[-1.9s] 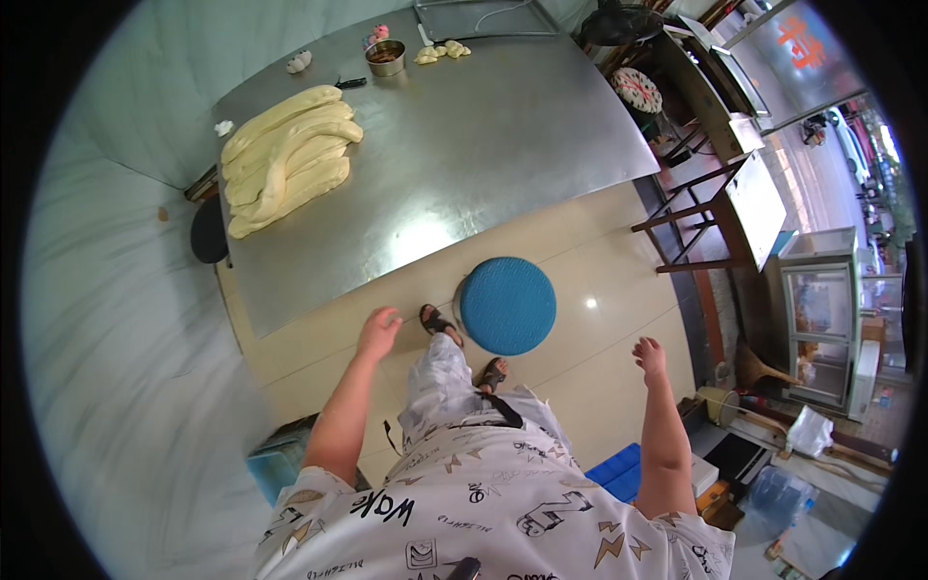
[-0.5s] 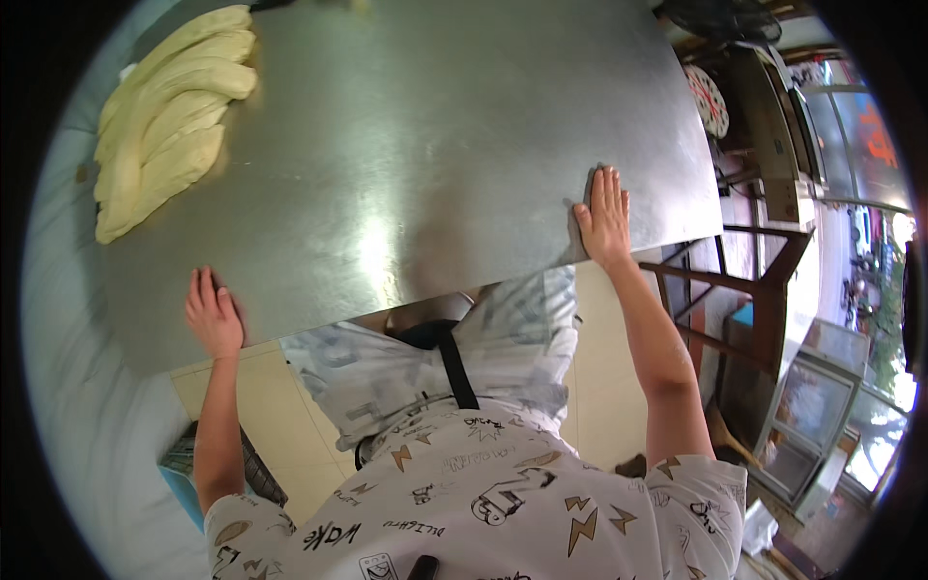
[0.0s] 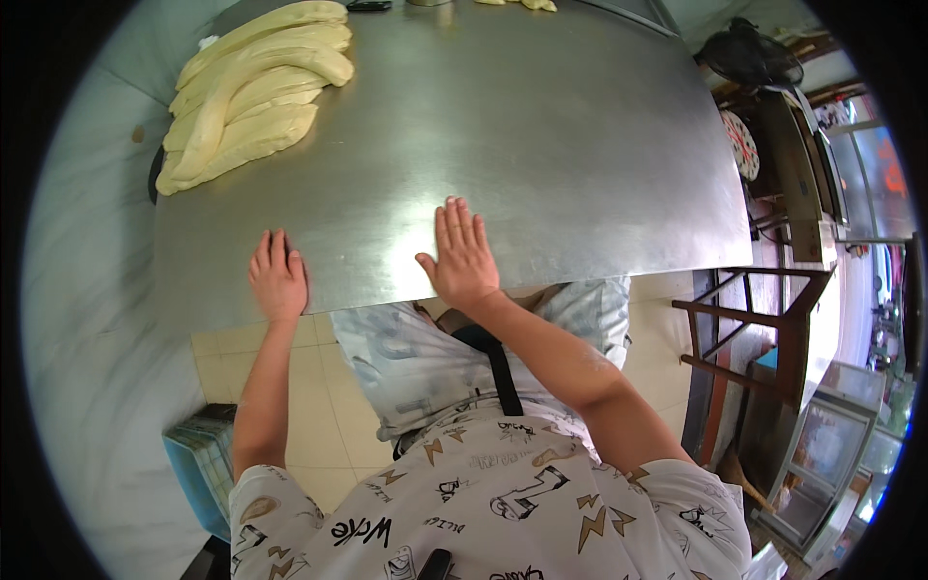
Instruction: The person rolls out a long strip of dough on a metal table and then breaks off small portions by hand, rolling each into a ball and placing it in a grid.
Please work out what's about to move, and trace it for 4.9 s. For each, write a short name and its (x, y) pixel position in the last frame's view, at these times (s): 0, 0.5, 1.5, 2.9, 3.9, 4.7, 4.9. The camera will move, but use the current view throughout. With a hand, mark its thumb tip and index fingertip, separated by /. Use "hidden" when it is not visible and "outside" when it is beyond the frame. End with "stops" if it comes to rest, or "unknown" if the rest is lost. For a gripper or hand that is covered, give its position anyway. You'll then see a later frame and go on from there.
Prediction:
long dough strip: (232, 80) (232, 80) (239, 63) (424, 162) (445, 150) (426, 160) (412, 163)
left hand: (292, 255)/(279, 233) (297, 260)/(281, 238) (287, 271)/(272, 251) (305, 211)/(284, 174) (578, 125)/(570, 115) (567, 139)/(558, 135) (567, 127)/(555, 118)
right hand: (419, 253)/(444, 208) (325, 146)/(339, 109) (312, 5)/(275, 15) (561, 183)/(567, 149) (563, 99)/(559, 108) (576, 114)/(573, 122) (578, 120)/(572, 120)

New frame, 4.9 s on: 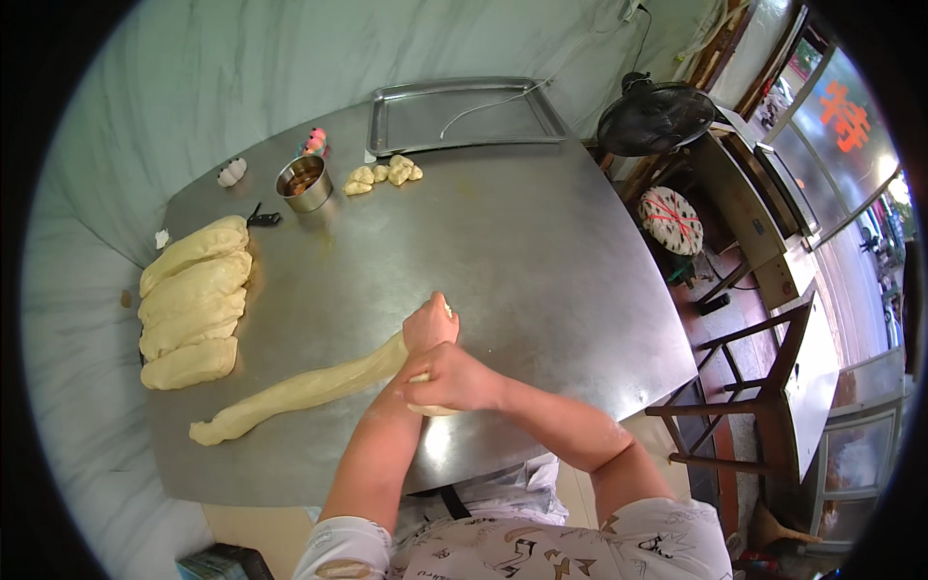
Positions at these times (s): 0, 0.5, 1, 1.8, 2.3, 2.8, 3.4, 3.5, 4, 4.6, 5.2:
small dough portion: (431, 397) (453, 193) (457, 185) stops
small dough portion: hidden hidden hidden hidden (427, 378) (480, 180) (470, 184) stops
small dough portion: hidden hidden hidden hidden hidden hidden hidden hidden hidden (402, 397) (486, 184)
left hand: (454, 313)/(443, 305) (442, 352)/(414, 326) (444, 340)/(421, 316) (430, 319)/(418, 310) (430, 318)/(416, 313) (417, 351)/(388, 324) (413, 330)/(390, 311) (416, 328)/(393, 304) (410, 323)/(396, 312) (409, 316)/(396, 312) (404, 348)/(374, 324)
right hand: (428, 333)/(429, 329) (457, 187)/(459, 186) (450, 198)/(459, 202) (413, 298)/(418, 311) (412, 325)/(412, 326) (477, 172)/(481, 173) (414, 238)/(422, 244) (397, 290)/(404, 299) (392, 303)/(398, 318) (399, 314)/(398, 315) (481, 172)/(488, 176)

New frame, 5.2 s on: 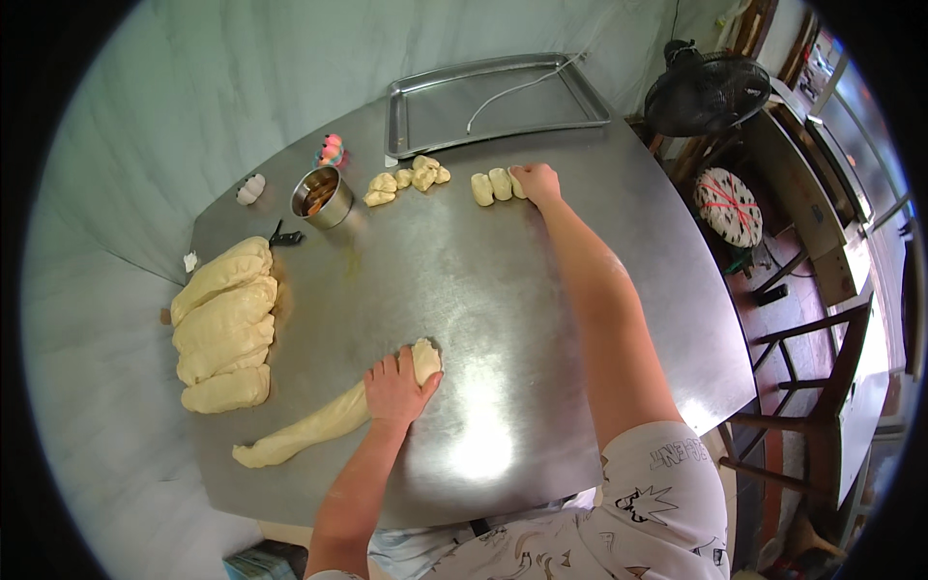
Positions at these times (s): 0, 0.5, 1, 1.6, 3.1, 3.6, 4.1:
small dough portion: hidden hidden hidden (433, 423) (537, 176) stops
left hand: (438, 374)/(405, 350) (437, 356)/(412, 332) (434, 350)/(414, 335) (430, 335)/(414, 333) (429, 347)/(410, 333) (432, 342)/(421, 338) (421, 377)/(388, 348)
right hand: (513, 166)/(522, 168) (417, 319)/(425, 319) (410, 331)/(415, 343) (417, 336)/(418, 336) (404, 330)/(409, 338) (410, 341)/(417, 344) (555, 178)/(554, 172)

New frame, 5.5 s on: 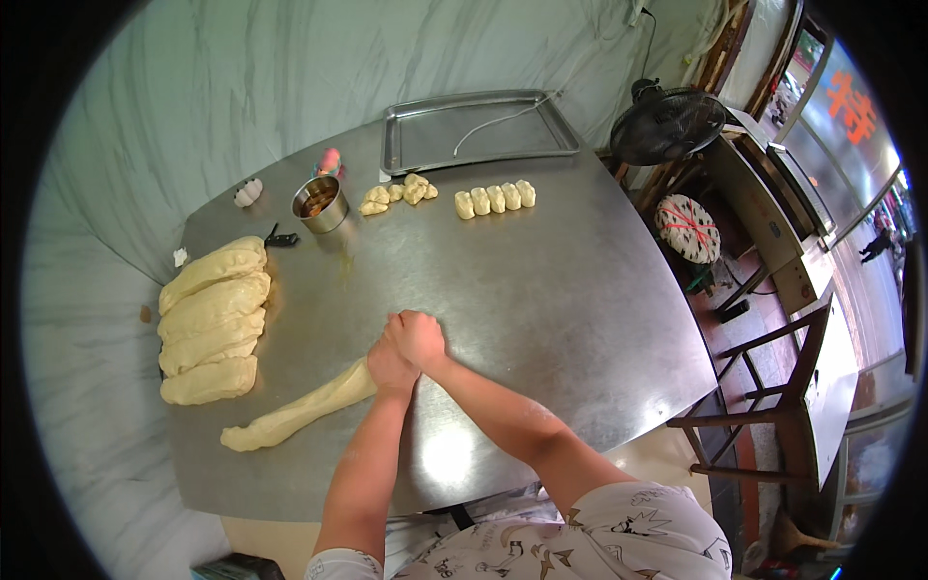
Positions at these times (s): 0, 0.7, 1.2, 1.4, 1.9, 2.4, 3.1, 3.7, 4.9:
small dough portion: hidden (527, 230) (537, 194) stops
left hand: (415, 336)/(399, 327) (412, 358)/(378, 333) (403, 359)/(376, 340) (401, 343)/(377, 331) (424, 344)/(401, 326) (423, 338)/(410, 334) (409, 370)/(379, 341) (405, 347)/(380, 333) (416, 336)/(405, 333)
right hand: (392, 316)/(399, 328) (521, 219)/(517, 217) (531, 184)/(538, 185) (507, 196)/(516, 197) (402, 320)/(403, 328) (404, 316)/(409, 326) (557, 190)/(558, 189) (488, 215)/(492, 212) (396, 336)/(398, 338)

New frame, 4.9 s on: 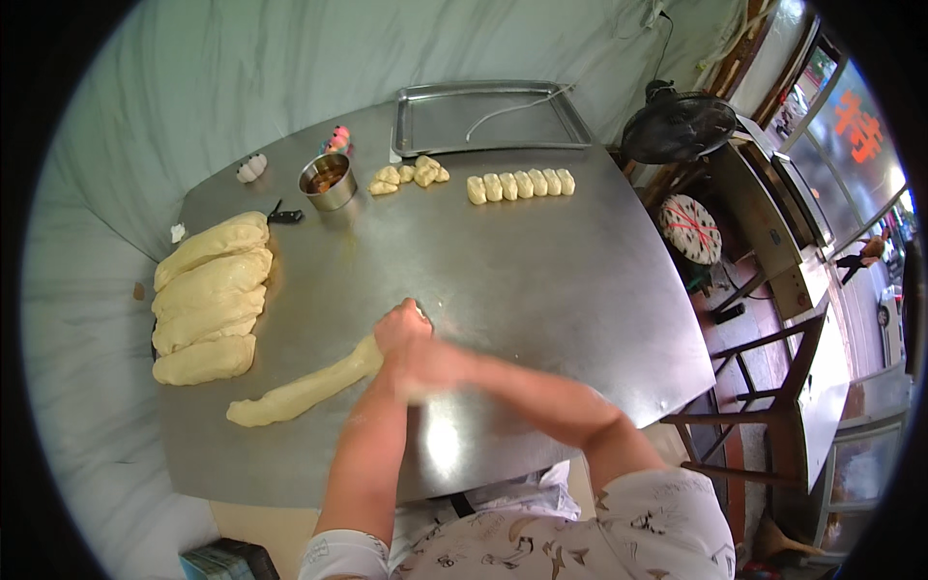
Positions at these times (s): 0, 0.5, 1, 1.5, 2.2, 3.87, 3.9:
small dough portion: (416, 387) (488, 215) stops
small dough portion: hidden hidden hidden hidden (435, 362) (505, 210) (505, 210)
left hand: (424, 319)/(412, 315) (417, 351)/(390, 322) (417, 325)/(393, 305) (430, 334)/(415, 319) (426, 316)/(409, 312) (433, 327)/(422, 321) (433, 328)/(423, 323)
right hand: (408, 317)/(409, 320) (486, 207)/(491, 209) (450, 239)/(460, 239) (415, 306)/(415, 318) (418, 336)/(417, 330) (417, 305)/(423, 316) (418, 305)/(425, 316)

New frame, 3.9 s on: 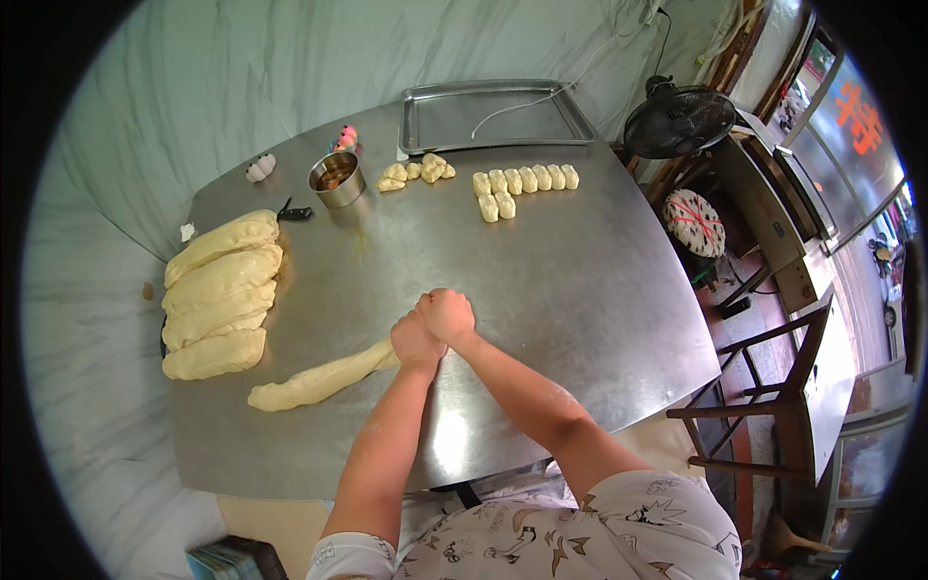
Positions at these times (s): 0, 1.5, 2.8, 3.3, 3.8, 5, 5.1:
long dough strip: (338, 374) (342, 368) (348, 367) (340, 362) (347, 368) (352, 360) (351, 360)
left hand: (438, 320)/(428, 315) (445, 327)/(425, 304) (425, 347)/(397, 322) (426, 329)/(402, 306) (444, 323)/(427, 311) (428, 347)/(400, 319) (426, 345)/(400, 319)
right hand: (423, 297)/(430, 308) (424, 303)/(423, 311) (541, 197)/(542, 192) (484, 215)/(495, 217) (421, 301)/(423, 314) (546, 189)/(552, 192) (538, 189)/(546, 195)

